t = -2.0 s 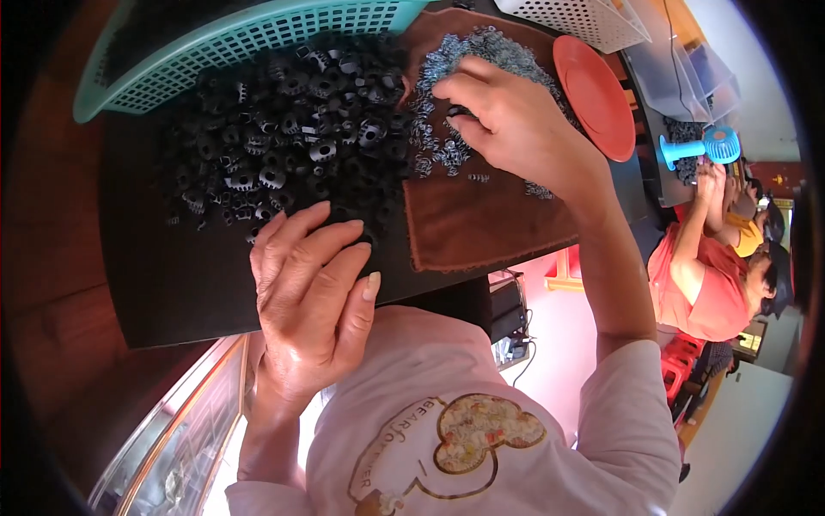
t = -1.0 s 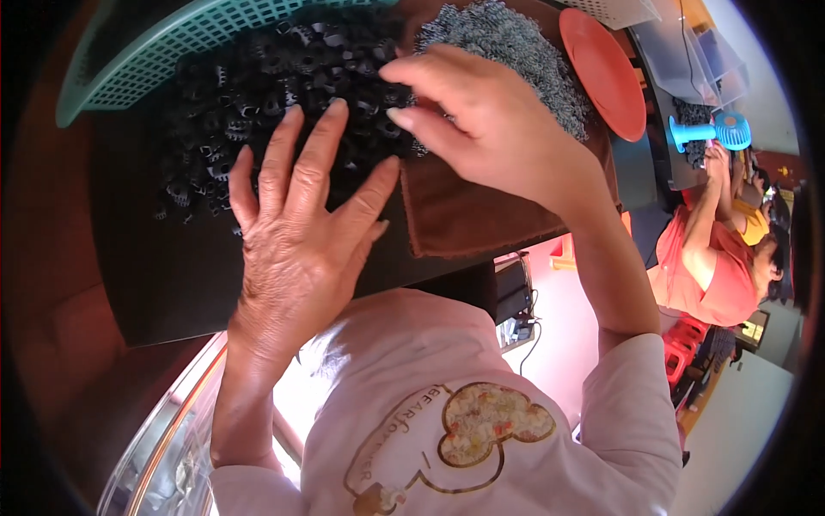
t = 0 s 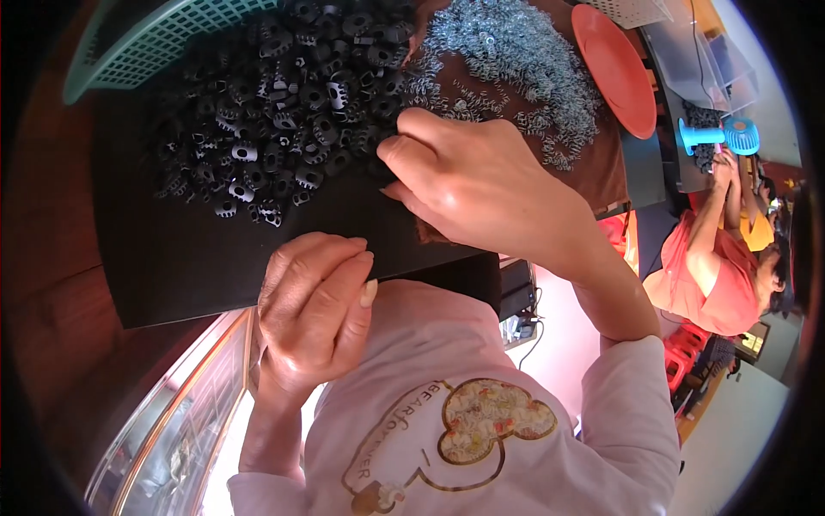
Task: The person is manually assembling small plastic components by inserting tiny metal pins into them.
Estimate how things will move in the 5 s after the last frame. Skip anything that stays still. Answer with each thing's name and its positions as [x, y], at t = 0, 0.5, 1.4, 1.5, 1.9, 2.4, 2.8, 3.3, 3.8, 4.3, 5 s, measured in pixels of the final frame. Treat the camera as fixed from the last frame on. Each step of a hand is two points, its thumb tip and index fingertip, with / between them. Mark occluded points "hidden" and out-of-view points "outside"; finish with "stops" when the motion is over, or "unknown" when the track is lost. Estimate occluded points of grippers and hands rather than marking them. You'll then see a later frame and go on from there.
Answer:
black plastic claw clip piece: hidden hidden [335, 217] [345, 220] [367, 211] [375, 197] [371, 200] [369, 196] [361, 199] [359, 201] [228, 195]
small metal spring: hidden hidden hidden hidden hidden hidden hidden [455, 123] [380, 186] [311, 186] [228, 191]
left hand: [369, 282]/[369, 262] [346, 261]/[347, 243] [308, 212]/[338, 205] [319, 214]/[345, 215] [350, 205]/[360, 203] [365, 202]/[369, 176] [359, 204]/[366, 179] [351, 198]/[365, 173] [333, 198]/[355, 173] [335, 199]/[347, 173] [196, 203]/[223, 175]
right hand: [416, 190]/[426, 175] [415, 181]/[418, 163] [377, 255]/[361, 215] [381, 247]/[369, 199] [440, 231]/[433, 197] [483, 81]/[482, 78] [486, 79]/[487, 77] [478, 120]/[464, 114] [411, 183]/[403, 184] [383, 200]/[389, 192] [414, 166]/[414, 163]

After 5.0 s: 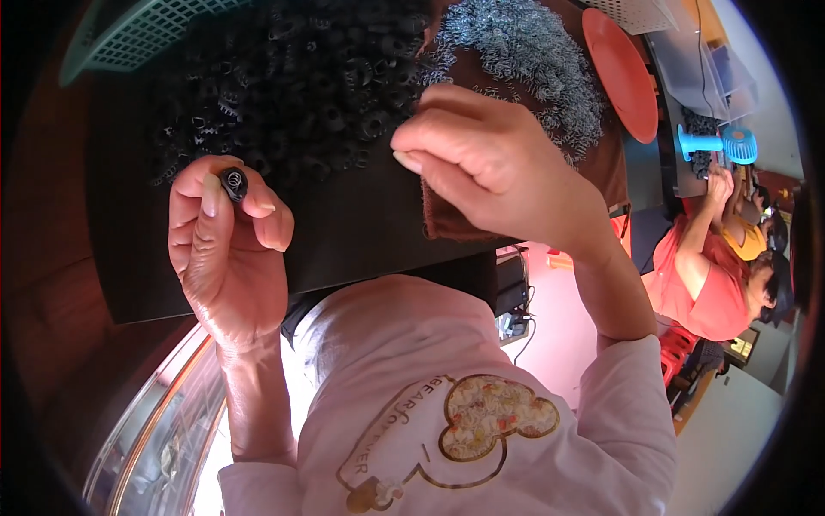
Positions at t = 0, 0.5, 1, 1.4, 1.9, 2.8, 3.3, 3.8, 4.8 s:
black plastic claw clip piece: [233, 183] [247, 185] [256, 189] [324, 191] [367, 189] [388, 205] [392, 209] [380, 195] [421, 200]
small metal spring: [233, 179] [252, 183] [262, 183] [332, 186] [373, 186] hidden hidden hidden hidden
black plastic claw clip piece: hidden hidden [366, 152] [377, 163] [400, 185] [397, 203] [398, 207] hidden hidden
left hand: [199, 191]/[229, 162] [217, 190]/[243, 165] [228, 193]/[251, 166] [288, 184]/[314, 154] [332, 187]/[356, 163] [361, 195]/[373, 187] [368, 203]/[377, 197] [356, 193]/[368, 185] [407, 197]/[417, 199]
right hand: [426, 161]/[427, 159] [387, 174]/[399, 161] [397, 175]/[403, 163] [395, 179]/[414, 161] [428, 189]/[424, 182] [424, 205]/[432, 198] [433, 207]/[440, 211] [412, 195]/[421, 194] [432, 194]/[439, 193]

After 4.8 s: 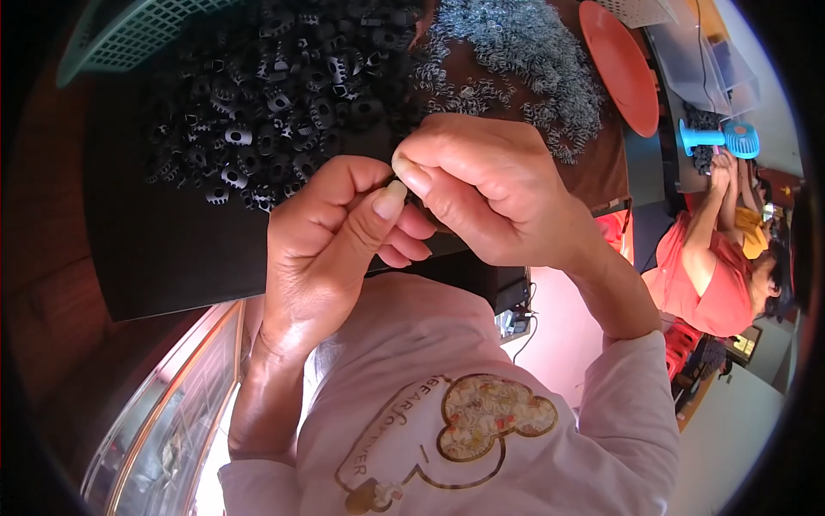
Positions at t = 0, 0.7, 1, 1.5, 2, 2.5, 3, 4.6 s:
black plastic claw clip piece: [407, 191] [409, 214] [428, 201] [652, 81] [640, 92] stops
left hand: [395, 189]/[407, 192] [399, 197]/[411, 196] [390, 191]/[411, 187] [365, 205]/[392, 199] [376, 198]/[404, 195] [381, 203]/[406, 205] [415, 250]/[401, 265] [348, 196]/[379, 198]
right hand: [420, 186]/[427, 184] [417, 201]/[429, 185] [428, 213]/[460, 166] [641, 78]/[648, 69] [585, 194]/[578, 168] [484, 413]/[517, 395] [423, 146]/[411, 125] [516, 101]/[509, 83]

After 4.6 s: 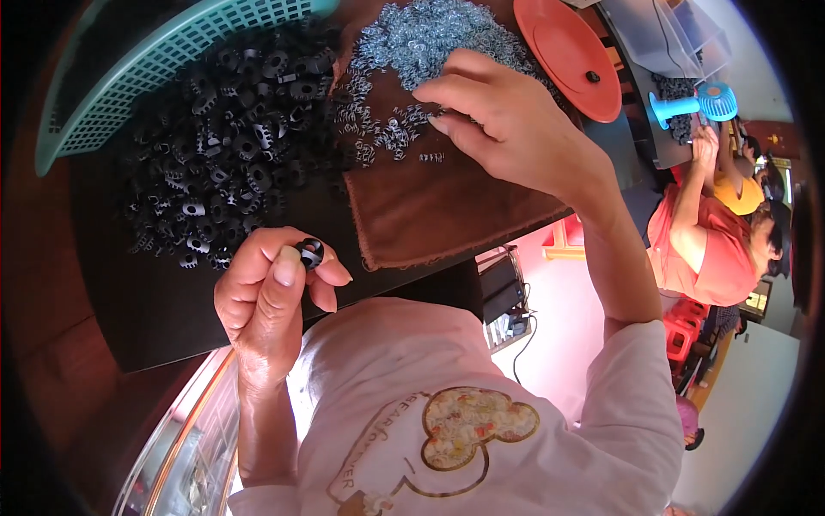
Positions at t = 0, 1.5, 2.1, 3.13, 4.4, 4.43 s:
right hand: [448, 120]/[438, 103] [456, 113]/[461, 103] [451, 109]/[456, 106] [401, 114]/[403, 105] [309, 232]/[335, 230] [309, 233]/[335, 229]

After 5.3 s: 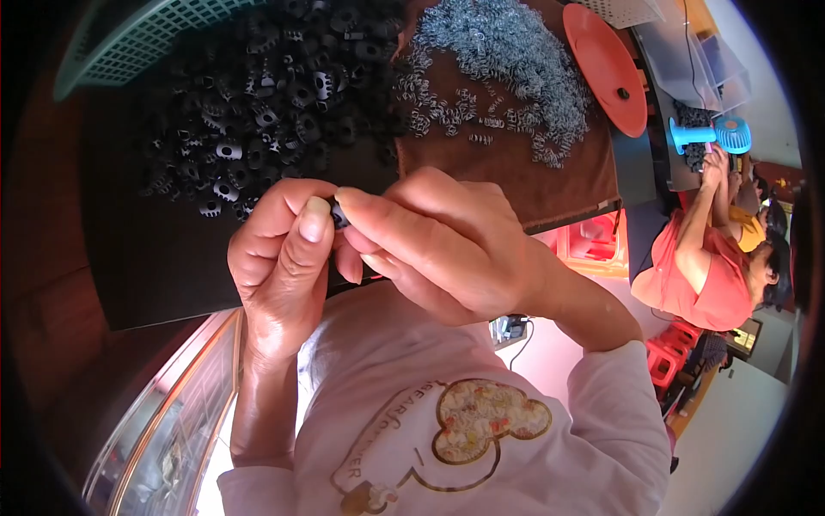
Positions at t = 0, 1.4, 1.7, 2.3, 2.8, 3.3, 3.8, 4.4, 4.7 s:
black plastic claw clip piece: [338, 214] [323, 217] [330, 221] [342, 226] [352, 228] [354, 231] [353, 225] [355, 217] [363, 208]
black plastic claw clip piece: hidden hidden [371, 198] [359, 217] [365, 224] [367, 227] [362, 224] hidden hidden
left hand: [305, 210]/[346, 204] [283, 213]/[333, 213] [293, 212]/[342, 220] [301, 210]/[351, 215] [323, 219]/[357, 222] [329, 231]/[355, 222] [335, 227]/[353, 214] [339, 219]/[351, 200] [349, 211]/[362, 197]
right hand: [379, 257]/[350, 204] [393, 189]/[404, 179] [391, 205]/[383, 192] [390, 220]/[366, 210] [394, 223]/[389, 217] [393, 228]/[392, 221] [388, 221]/[392, 218] [394, 212]/[392, 210] [394, 197]/[384, 179]

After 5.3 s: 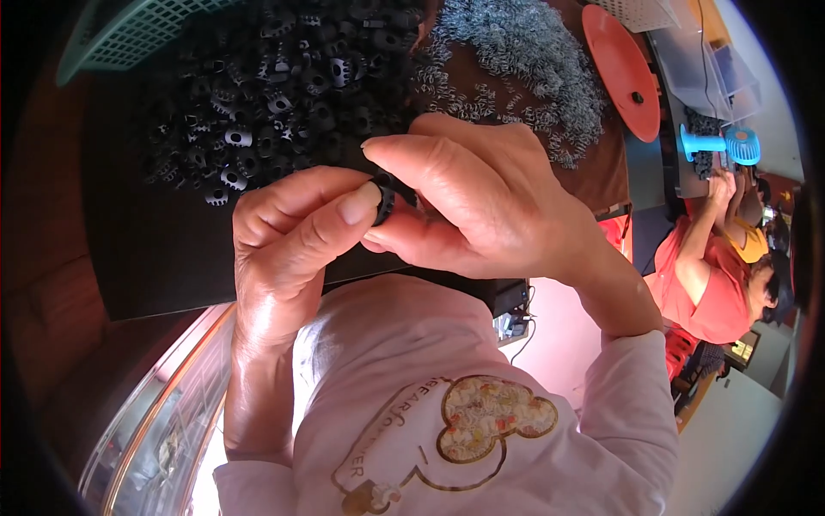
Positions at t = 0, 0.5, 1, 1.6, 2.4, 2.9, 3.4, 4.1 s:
black plastic claw clip piece: [382, 201] [380, 200] [632, 74] [622, 51] stops
black plastic claw clip piece: hidden hidden hidden hidden [404, 156] [357, 200] [363, 216] [359, 236]
left hand: [355, 196]/[375, 185] [358, 196]/[377, 186] [365, 205]/[398, 208] [361, 205]/[393, 209] [350, 197]/[377, 181] [364, 222]/[371, 188] [345, 216]/[367, 191] [341, 216]/[367, 215]
right hand: [391, 215]/[401, 173] [385, 206]/[398, 175] [629, 91]/[640, 56] [561, 97]/[563, 87] [426, 172]/[421, 130] [395, 219]/[371, 186] [383, 239]/[351, 191] [492, 142]/[496, 122]

